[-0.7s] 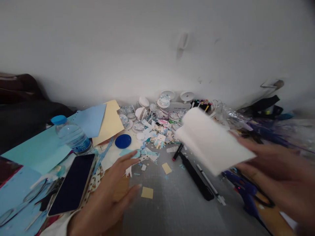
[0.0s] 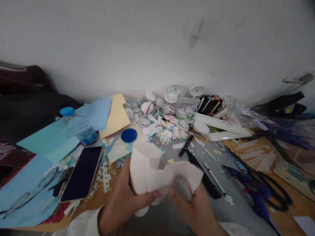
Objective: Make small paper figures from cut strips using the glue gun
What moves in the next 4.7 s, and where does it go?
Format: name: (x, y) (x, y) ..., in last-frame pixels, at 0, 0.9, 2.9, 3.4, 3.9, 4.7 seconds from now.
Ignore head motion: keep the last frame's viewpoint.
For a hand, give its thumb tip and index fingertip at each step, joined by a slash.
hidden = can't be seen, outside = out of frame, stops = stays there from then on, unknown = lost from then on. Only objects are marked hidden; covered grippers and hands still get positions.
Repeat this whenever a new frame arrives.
white tissue paper roll: (186, 178) hidden (249, 152) stops
white tissue sheet: (146, 172) (95, 178) (169, 221) outside outside (185, 221)
left hand: (155, 189)/(140, 158) (103, 187)/(98, 177) (147, 186)/(151, 185) (147, 219)/(149, 225) outside (153, 188)/(155, 184)

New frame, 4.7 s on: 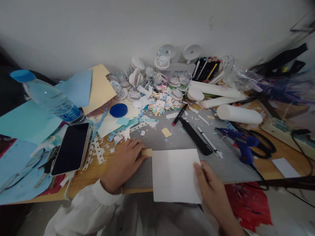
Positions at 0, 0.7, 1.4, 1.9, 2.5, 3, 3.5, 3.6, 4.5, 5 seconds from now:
white tissue sheet: (176, 176) (172, 174) (169, 166) (168, 165) (168, 165) (169, 166) stops
small yellow paper square: (147, 153) (164, 168) (157, 159) (157, 161) (157, 160) (157, 160) (159, 160) stops
left hand: (146, 154)/(147, 151) (162, 169)/(163, 171) (149, 176)/(157, 169) (147, 178)/(155, 169) (148, 171)/(155, 168) (148, 171)/(154, 167) (165, 178)/(160, 160) (167, 177)/(161, 159) (172, 165)/(164, 153) (171, 164)/(164, 153)
right hand: (196, 167)/(195, 175) (170, 176)/(165, 168) (162, 158)/(159, 157) (162, 156)/(158, 155) (161, 155)/(157, 155) (161, 155)/(158, 155) (170, 151)/(167, 150) (174, 149)/(172, 147) (167, 152)/(166, 153) (167, 150)/(167, 154)

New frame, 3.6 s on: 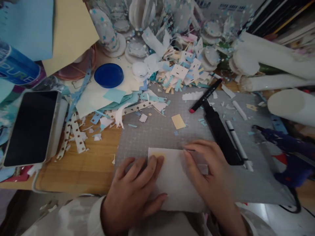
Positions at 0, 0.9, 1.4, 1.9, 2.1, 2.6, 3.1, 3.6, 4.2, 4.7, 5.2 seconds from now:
white tissue sheet: (175, 180) (176, 176) (177, 176) (177, 178) (176, 180) (177, 180) (176, 181) (176, 185) (176, 190) (177, 190) (175, 198)
left hand: (169, 192)/(163, 161) (180, 177)/(169, 151) (177, 173)/(169, 151) (176, 179)/(169, 152) (173, 183)/(168, 155) (174, 183)/(170, 154) (174, 183)/(169, 154) (172, 183)/(170, 155) (172, 210)/(177, 176) (170, 208)/(176, 175) (165, 212)/(170, 204)
right hand: (186, 152)/(183, 148) (174, 151)/(172, 153) (174, 151)/(172, 154) (176, 154)/(173, 152) (176, 155)/(173, 152) (176, 156)/(173, 157) (178, 169)/(173, 168) (178, 187)/(173, 185) (189, 198)/(179, 192) (182, 168)/(161, 163) (182, 172)/(162, 165)

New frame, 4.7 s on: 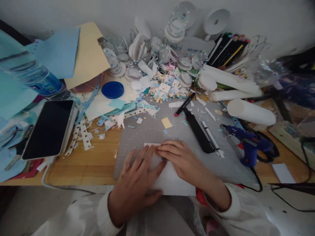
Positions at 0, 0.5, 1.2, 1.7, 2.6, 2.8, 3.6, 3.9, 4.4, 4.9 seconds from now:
white tissue sheet: (168, 174) (166, 178) (129, 170) (128, 169) (131, 176) (134, 176) (141, 160) (138, 163) stops
small yellow paper square: (154, 151) (151, 151) (149, 149) (148, 148) (148, 149) (149, 150) (158, 142) (157, 148) (159, 150) (157, 148)
left hand: (163, 191)/(167, 161) (159, 186)/(163, 184) (138, 190)/(152, 192) (146, 201)/(153, 184) (138, 157)/(141, 147) (137, 153)/(140, 148) (149, 137)/(148, 139) (149, 141)/(150, 144) stops
right hand: (171, 156)/(155, 153) (171, 159)/(155, 155) (148, 170)/(146, 156) (145, 168)/(145, 155) (149, 153)/(147, 145) (148, 151)/(149, 146) (153, 148)/(160, 145) (153, 153)/(161, 151) (155, 155)/(162, 154) (154, 141)/(154, 140)

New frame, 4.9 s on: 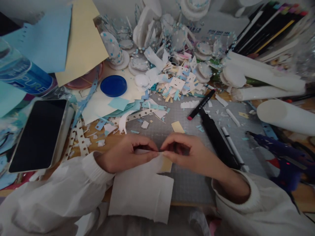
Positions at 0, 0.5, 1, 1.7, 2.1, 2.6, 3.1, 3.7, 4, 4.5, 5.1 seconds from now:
right hand: (163, 154)/(162, 152) (162, 154)/(163, 155) (161, 156)/(161, 159) (160, 159)/(162, 156) (160, 157)/(161, 160) (162, 155)/(162, 157) (161, 162)/(162, 158) (161, 159)/(164, 164) (161, 161)/(161, 166) (162, 162)/(164, 163) (159, 163)/(163, 165)

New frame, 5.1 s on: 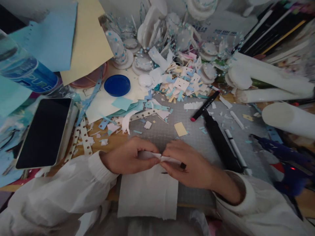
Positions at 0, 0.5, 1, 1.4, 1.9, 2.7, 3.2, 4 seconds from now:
white tissue sheet: (149, 186) (153, 182) (152, 184) (153, 182) (155, 181) (156, 189) (153, 183) (149, 182)
left hand: (160, 159)/(159, 162) (161, 157)/(160, 159) (159, 159)/(158, 161) (158, 159)/(157, 162) (163, 162)/(155, 161) (158, 168)/(156, 167) (159, 165)/(157, 166) (161, 166)/(152, 168)
right hand: (161, 164)/(166, 166) (166, 162)/(165, 166) (163, 162)/(164, 162) (165, 164)/(161, 167) (164, 162)/(164, 163) (163, 165)/(174, 168) (162, 170)/(173, 171) (164, 166)/(163, 167)

